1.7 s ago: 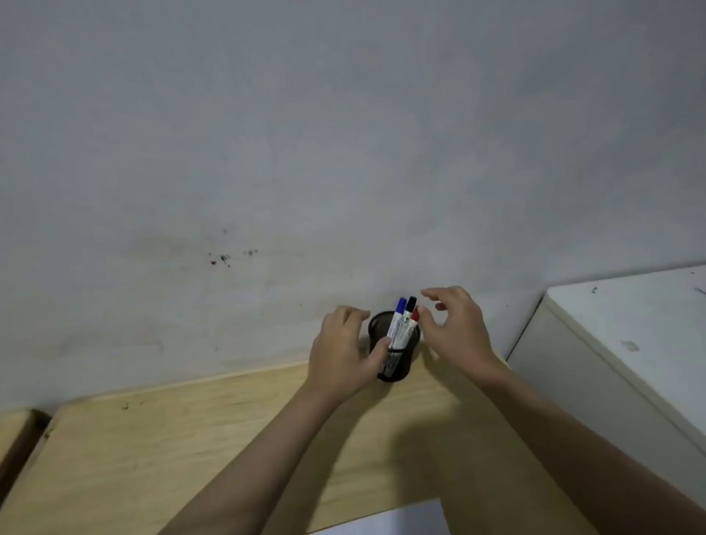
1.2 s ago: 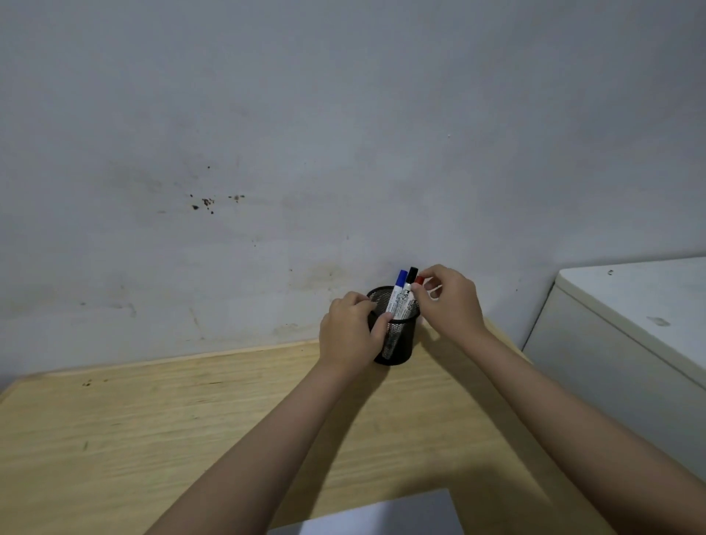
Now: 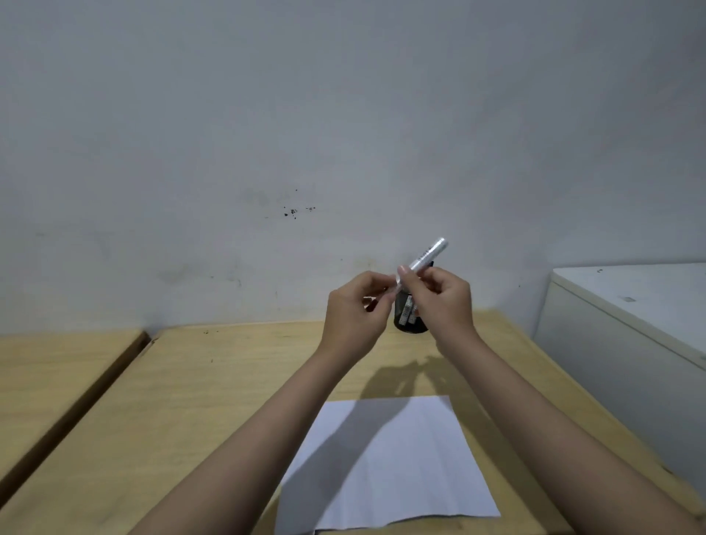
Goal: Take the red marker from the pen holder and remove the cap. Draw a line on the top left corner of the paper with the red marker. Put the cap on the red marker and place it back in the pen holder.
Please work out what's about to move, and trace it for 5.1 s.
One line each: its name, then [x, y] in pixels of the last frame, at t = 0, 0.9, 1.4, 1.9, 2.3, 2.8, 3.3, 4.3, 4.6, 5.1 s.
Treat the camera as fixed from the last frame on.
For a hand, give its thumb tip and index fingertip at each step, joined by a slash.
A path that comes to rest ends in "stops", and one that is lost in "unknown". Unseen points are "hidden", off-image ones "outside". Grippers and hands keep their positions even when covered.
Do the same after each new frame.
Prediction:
red marker with white barrel: [415, 267] [416, 279] [388, 314] [346, 377] [340, 391] [338, 398] [360, 379] [418, 347] [415, 339] [390, 317]
red marker cap: [371, 301] [337, 336] [330, 361] [325, 361] [325, 361] [325, 361] [325, 361] [353, 336] [360, 339] [362, 314]
left hand: [392, 291]/[396, 283] [335, 337]/[337, 332] [335, 371]/[333, 356] [299, 421]/[297, 404] [299, 419]/[299, 405] [297, 427]/[296, 407] [298, 429]/[294, 407] [351, 345]/[351, 335] [358, 348]/[359, 337] [362, 317]/[361, 312]
right hand: [401, 267]/[400, 279] [396, 279]/[388, 290] [363, 321]/[362, 332] [312, 387]/[318, 381] [303, 403]/[314, 400] [297, 405]/[311, 406] [328, 379]/[331, 380] [383, 337]/[387, 337] [371, 338]/[379, 335] [379, 322]/[382, 305]

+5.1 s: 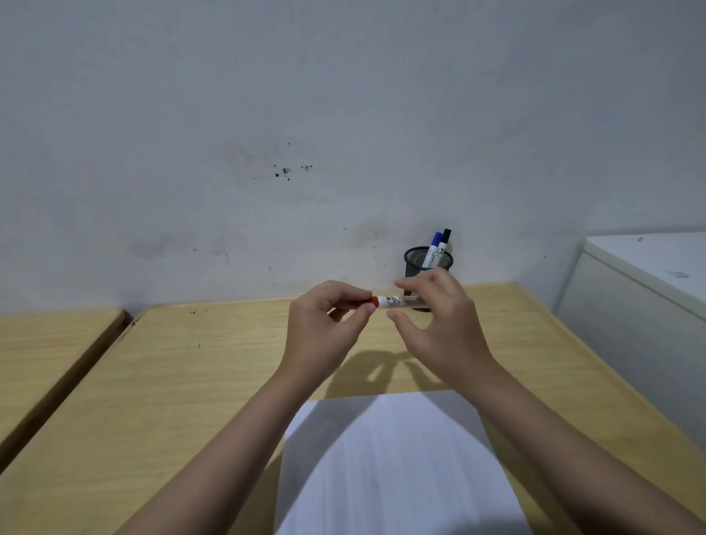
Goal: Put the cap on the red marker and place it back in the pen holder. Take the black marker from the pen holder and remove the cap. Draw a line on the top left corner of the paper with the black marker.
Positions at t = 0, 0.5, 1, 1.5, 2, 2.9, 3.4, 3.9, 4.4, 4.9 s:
red marker with white barrel: [404, 301] [458, 222] [443, 264] [438, 264] stops
red marker cap: [372, 301] [482, 184] [454, 244] [444, 240] stops
black marker with white barrel: [440, 252] [440, 252] [440, 252] [429, 257] [408, 227] [401, 276] [415, 267] [385, 307] [379, 346] [355, 390]
black marker cap: [446, 235] [446, 235] [446, 235] [437, 234] [447, 262] [360, 338] [339, 344] [285, 362] [289, 368] [289, 368]
left hand: [371, 304]/[371, 298] [421, 261]/[411, 244] [431, 262]/[414, 254] [435, 267]/[414, 251] [420, 262]/[423, 250] [380, 339]/[375, 322] [342, 347]/[342, 337] [289, 370]/[292, 357] [281, 383]/[277, 363] [297, 433]/[296, 404]
right hand: [392, 310]/[395, 288] [468, 204]/[487, 175] [444, 246]/[456, 234] [435, 237]/[432, 230] [453, 269]/[458, 270] [393, 281]/[395, 279] [398, 274]/[390, 283] [370, 314]/[367, 321] [344, 350]/[353, 356] [315, 399]/[317, 400]

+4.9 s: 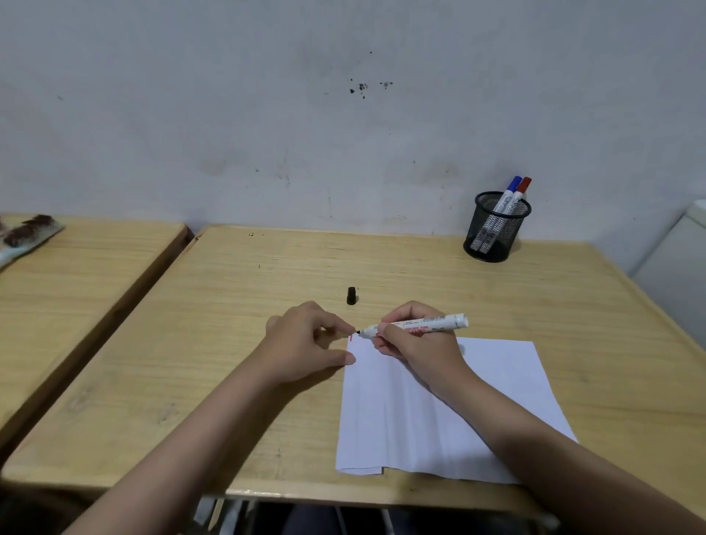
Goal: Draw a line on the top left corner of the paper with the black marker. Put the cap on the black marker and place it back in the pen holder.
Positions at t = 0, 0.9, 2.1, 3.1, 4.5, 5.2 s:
black marker with white barrel: [415, 327] [407, 330] [457, 300] [484, 265] [517, 215] [518, 212]
black marker cap: [352, 296] [352, 296] [360, 290] [419, 269] [536, 189] [533, 185]
left hand: [359, 356]/[358, 330] [359, 358]/[358, 333] [361, 290]/[363, 284] [414, 275]/[415, 266] [511, 207]/[490, 198] [511, 209]/[487, 195]
right hand: [378, 328]/[383, 329] [372, 334]/[378, 335] [424, 285]/[429, 288] [448, 258]/[448, 260] [523, 194]/[541, 182] [508, 177]/[516, 175]

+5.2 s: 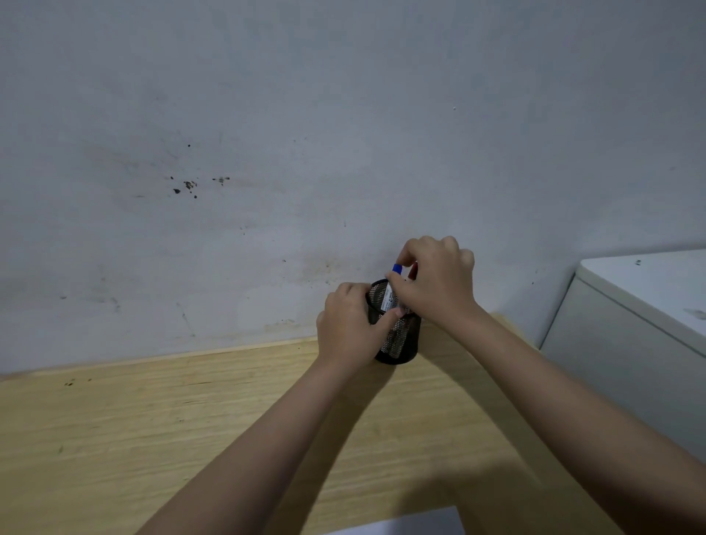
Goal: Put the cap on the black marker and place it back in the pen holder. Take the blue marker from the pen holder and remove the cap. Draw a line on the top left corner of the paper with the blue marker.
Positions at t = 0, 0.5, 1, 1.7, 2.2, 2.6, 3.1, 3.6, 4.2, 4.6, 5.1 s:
blue marker with white barrel: [389, 295] [361, 266] [320, 368] [307, 382] [340, 375] [375, 390] [347, 435] [285, 516] [280, 529] [283, 530] [316, 504]
blue marker cap: [397, 269] [416, 307] [205, 490] outside [202, 498] [193, 476] [205, 485] [185, 514] stops
left hand: [402, 307]/[376, 289] [370, 318]/[373, 286] [284, 440]/[285, 455] [215, 521]/[203, 497] [182, 493]/[198, 498] [192, 471]/[198, 464] [202, 503]/[202, 452] outside outside outside [195, 511]/[214, 465]
right hand: [393, 268]/[402, 265] [419, 314]/[436, 316] [325, 380]/[332, 366] [298, 392]/[308, 372] [295, 402]/[284, 405] [346, 408]/[337, 406] [304, 463]/[310, 469] outside outside outside [252, 527]/outside

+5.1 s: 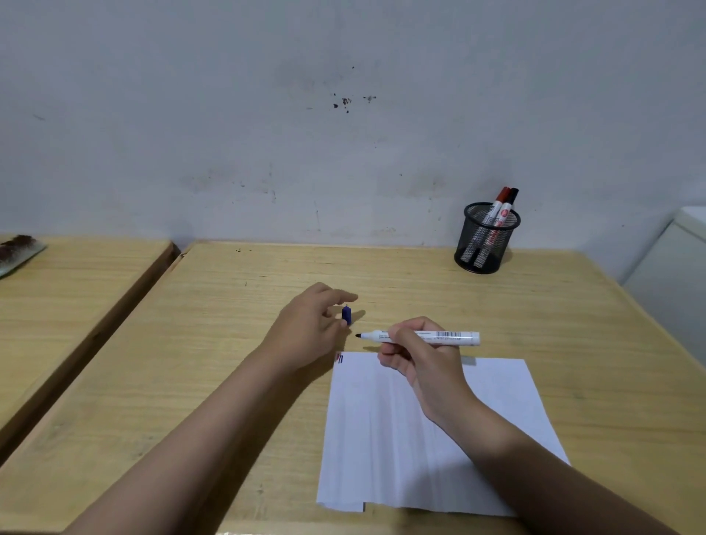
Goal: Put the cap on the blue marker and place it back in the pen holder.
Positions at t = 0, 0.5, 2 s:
blue marker with white barrel: [420, 338] [459, 308] [555, 179]
blue marker cap: [346, 315] [368, 293] [586, 122]
left hand: [345, 321]/[356, 299] [360, 300]/[358, 294] [488, 206]/[474, 193]
right hand: [388, 330]/[394, 335] [423, 295]/[430, 299] [564, 152]/[585, 108]

